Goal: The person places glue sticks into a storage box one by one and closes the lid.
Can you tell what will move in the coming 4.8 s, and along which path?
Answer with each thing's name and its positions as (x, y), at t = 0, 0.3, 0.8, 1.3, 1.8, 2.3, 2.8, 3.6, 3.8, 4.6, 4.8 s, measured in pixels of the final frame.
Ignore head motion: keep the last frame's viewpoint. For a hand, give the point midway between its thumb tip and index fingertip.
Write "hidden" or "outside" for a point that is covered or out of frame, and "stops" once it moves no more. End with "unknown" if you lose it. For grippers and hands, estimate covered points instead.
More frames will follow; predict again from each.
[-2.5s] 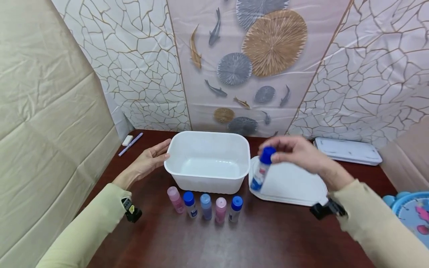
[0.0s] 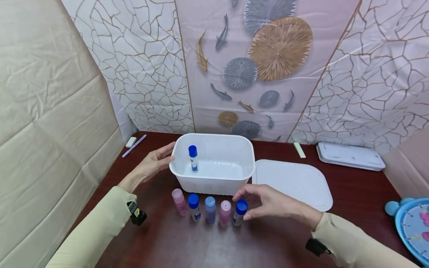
clear glue stick with dark blue cap: (239, 213) (241, 212) (224, 145) (195, 163) (191, 166) stops
pink glue stick: (225, 213) (225, 213) (225, 213) (225, 213) (225, 213) (225, 213) (232, 198) (210, 153) stops
right hand: (242, 205) (244, 203) (232, 132) (196, 156) (192, 160) (224, 196) (236, 184) (214, 142) (212, 144) (212, 197) (211, 204)

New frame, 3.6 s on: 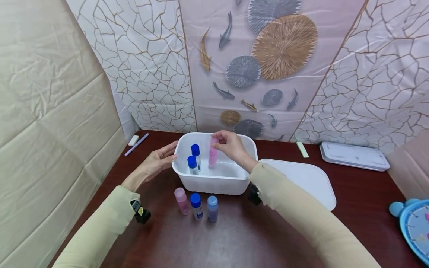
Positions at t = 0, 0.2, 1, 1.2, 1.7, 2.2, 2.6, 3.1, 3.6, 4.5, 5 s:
light blue glue stick: (212, 208) (212, 208) (212, 208) (213, 209) (223, 150) (210, 164) stops
clear glue stick with dark blue cap: (197, 206) (197, 206) (197, 206) (197, 206) (197, 206) (197, 206) (197, 206) (197, 206) (210, 191) (230, 158) (235, 157)
right hand: (217, 141) (214, 144) (215, 196) (213, 203) (230, 140) (212, 158) (212, 156) (199, 198) (217, 175) (233, 149) (234, 140)

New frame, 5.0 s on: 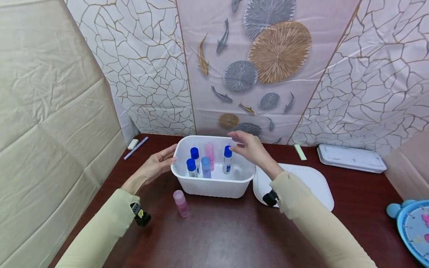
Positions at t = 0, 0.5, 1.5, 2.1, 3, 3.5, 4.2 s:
pink glue stick: (181, 203) (181, 203) (223, 161) (224, 169) stops
white plastic box lid: (296, 186) (296, 186) (296, 186) (296, 186) (296, 186) (296, 186) (306, 190)
left hand: (182, 151) (182, 151) (182, 151) (182, 151) (182, 152) (182, 152) (174, 138)
right hand: (231, 143) (179, 194) (225, 153) (224, 166) (307, 147) (331, 186) (347, 184)

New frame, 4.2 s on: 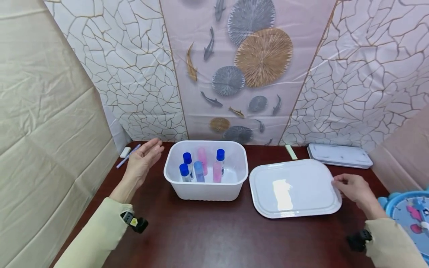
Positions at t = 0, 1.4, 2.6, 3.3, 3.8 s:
white plastic box lid: (295, 188) (226, 134) (205, 159) (211, 161) (236, 164)
white plastic storage box: (206, 170) (206, 170) (206, 178) (212, 180) (235, 184)
left hand: (165, 143) (184, 135) (171, 161) (177, 163) (201, 165)
right hand: (335, 181) (278, 132) (248, 156) (254, 159) (278, 164)

